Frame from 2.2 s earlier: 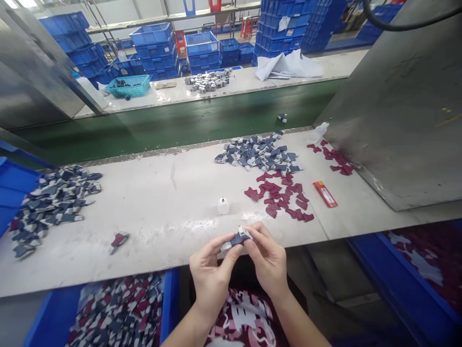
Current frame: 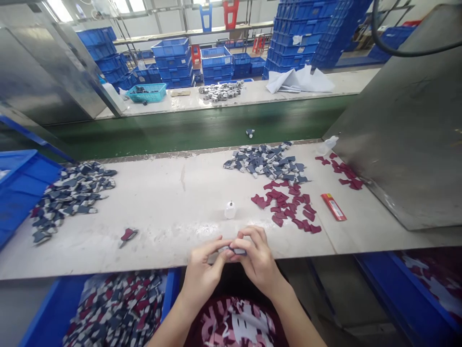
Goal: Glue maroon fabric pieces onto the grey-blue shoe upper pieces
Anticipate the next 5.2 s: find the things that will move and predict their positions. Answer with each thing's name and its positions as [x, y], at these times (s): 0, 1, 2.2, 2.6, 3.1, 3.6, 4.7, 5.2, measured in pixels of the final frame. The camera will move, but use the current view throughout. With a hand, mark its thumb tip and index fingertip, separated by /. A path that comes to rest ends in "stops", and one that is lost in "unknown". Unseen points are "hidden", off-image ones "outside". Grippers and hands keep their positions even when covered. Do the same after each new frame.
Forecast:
clear plastic glue bottle: [230, 210] [235, 226] [276, 243] [269, 239] [271, 239] [275, 244] [263, 240] [270, 243]
grey-blue shoe upper with maroon patch: [238, 250] hidden [144, 228] stops
grey-blue shoe upper piece: [250, 133] [250, 133] [241, 220] [241, 222] [241, 221] [242, 221] [237, 224] [238, 223]
left hand: [229, 249]/[236, 243] [214, 137]/[226, 133] [235, 233]/[234, 222] [233, 232]/[232, 229] stops
right hand: [238, 247]/[230, 247] [233, 230]/[227, 219] [264, 235]/[264, 229] [260, 232]/[261, 227] [261, 232]/[260, 228] [266, 237]/[265, 232] [254, 235]/[253, 231] [260, 235]/[259, 236]

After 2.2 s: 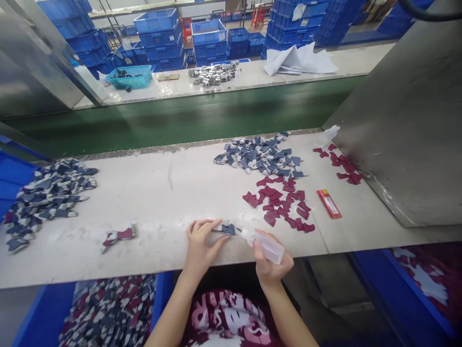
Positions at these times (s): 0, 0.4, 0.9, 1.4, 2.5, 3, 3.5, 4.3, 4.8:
clear plastic glue bottle: [266, 247] [258, 244] [260, 244] [264, 249] [252, 245] [259, 248] [267, 249] [230, 212] [230, 212]
grey-blue shoe upper piece: [226, 229] [224, 229] [224, 229] [226, 231] [214, 236] [216, 235] [216, 235] [221, 259] [232, 258]
left hand: [224, 234]/[223, 223] [223, 233]/[222, 230] [223, 231]/[221, 231] [222, 232]/[221, 232] [223, 231]/[221, 233] [223, 233]/[221, 232] [223, 233]/[222, 233] [200, 242]/[194, 237] [221, 238]/[216, 232]
right hand: [254, 238]/[254, 232] [249, 236]/[250, 231] [250, 236]/[249, 231] [255, 241]/[254, 236] [242, 239]/[242, 235] [249, 240]/[248, 240] [257, 239]/[255, 240] [230, 219]/[245, 208] [264, 221]/[263, 222]

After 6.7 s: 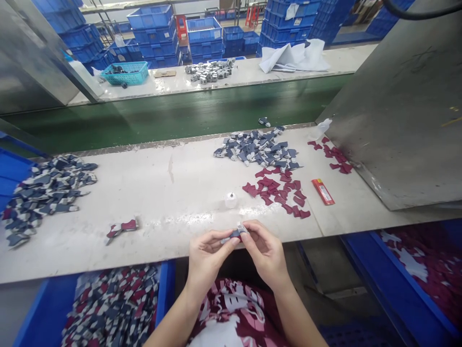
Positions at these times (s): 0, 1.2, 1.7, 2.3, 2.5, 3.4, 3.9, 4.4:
clear plastic glue bottle: [231, 200] [231, 200] [231, 200] [231, 200] [231, 200] [231, 200] [238, 214] [267, 220]
grey-blue shoe upper piece: [237, 232] [236, 234] [233, 236] [231, 243] [229, 239] [135, 213] [134, 208] [132, 203]
maroon fabric piece: [239, 237] [240, 239] [236, 236] [234, 240] [232, 239] hidden hidden [130, 204]
grey-blue shoe upper piece: [264, 121] [264, 121] [264, 121] [264, 121] [264, 121] [264, 121] [181, 123] [216, 206]
left hand: [241, 240]/[235, 233] [234, 245]/[234, 238] [227, 242]/[231, 229] [232, 249]/[233, 237] [229, 245]/[228, 233] [127, 214]/[126, 201] [180, 135]/[185, 131] [210, 207]/[215, 206]
right hand: [243, 233]/[238, 230] [238, 238]/[233, 228] [233, 240]/[239, 219] [239, 242]/[231, 247] [236, 243]/[238, 220] [222, 217]/[219, 211] [229, 215]/[232, 205] [260, 219]/[263, 210]

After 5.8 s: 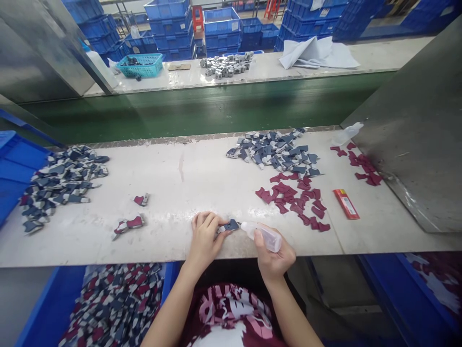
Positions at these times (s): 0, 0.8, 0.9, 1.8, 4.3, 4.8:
clear plastic glue bottle: [264, 236] [260, 242] [259, 241] [262, 242] hidden [250, 200]
grey-blue shoe upper piece: [230, 226] [229, 227] [229, 226] [229, 226] [363, 272] [288, 245]
maroon fabric piece: hidden hidden hidden hidden [313, 242] [277, 245]
left hand: [228, 229]/[227, 226] [229, 230]/[228, 224] [230, 230]/[228, 224] [229, 229]/[228, 225] [267, 235]/[259, 218] [272, 248]/[264, 231]
right hand: [256, 230]/[257, 228] [250, 237]/[253, 233] [250, 235]/[251, 232] [254, 234]/[253, 235] [311, 236]/[302, 229] [281, 241]/[279, 243]

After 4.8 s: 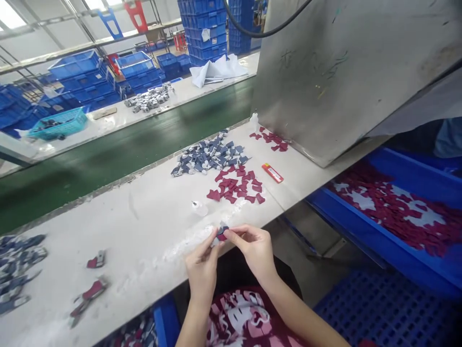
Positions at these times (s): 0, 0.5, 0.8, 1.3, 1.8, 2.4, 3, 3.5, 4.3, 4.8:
grey-blue shoe upper piece: [222, 233] [223, 232] [220, 241] [214, 251] [215, 256] [204, 254] [204, 250] [204, 262] [203, 253] [184, 256]
maroon fabric piece: [223, 236] [226, 233] [224, 248] [214, 257] [217, 261] [205, 259] [204, 254] [201, 261] [206, 256] [185, 256]
left hand: [223, 241]/[217, 229] [222, 239]/[218, 232] [221, 248]/[217, 240] [219, 258]/[213, 246] [214, 266]/[211, 258] [203, 265]/[198, 256] [203, 261]/[202, 244] [203, 265]/[210, 251] [201, 257]/[199, 246] [185, 260]/[185, 248]
right hand: [223, 231]/[226, 234] [228, 236]/[224, 236] [227, 243]/[221, 232] [221, 250]/[214, 245] [221, 258]/[213, 248] [210, 258]/[199, 247] [206, 244]/[204, 242] [208, 265]/[200, 260] [209, 260]/[202, 245] [193, 260]/[184, 250]

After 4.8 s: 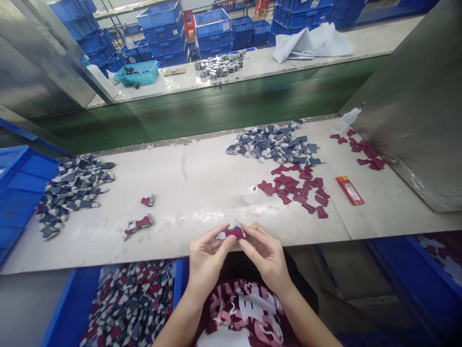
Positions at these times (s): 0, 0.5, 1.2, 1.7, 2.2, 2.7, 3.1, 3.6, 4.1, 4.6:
clear plastic glue bottle: [251, 195] [251, 195] [269, 208] [305, 229] [279, 229] [269, 226] [269, 226] [273, 229] [272, 232] [266, 230]
grey-blue shoe upper piece: [232, 231] [180, 217] [174, 212] [169, 208] stops
maroon fabric piece: [235, 232] [180, 218] [173, 212] [168, 209] stops
grey-blue shoe upper piece: hidden hidden [246, 143] [239, 211] [233, 215] [236, 219] stops
left hand: [236, 236]/[231, 224] [176, 216]/[179, 213] [242, 153]/[246, 152] [232, 210]/[240, 217] [233, 219]/[233, 214] [237, 222]/[236, 217] stops
right hand: [241, 240]/[235, 226] [248, 223]/[244, 212] [256, 211]/[270, 196] [308, 231]/[307, 220] [269, 227]/[270, 219] [261, 221]/[259, 218] [261, 221]/[260, 217] [266, 222]/[265, 219] [261, 225]/[261, 222] [255, 223]/[255, 220]

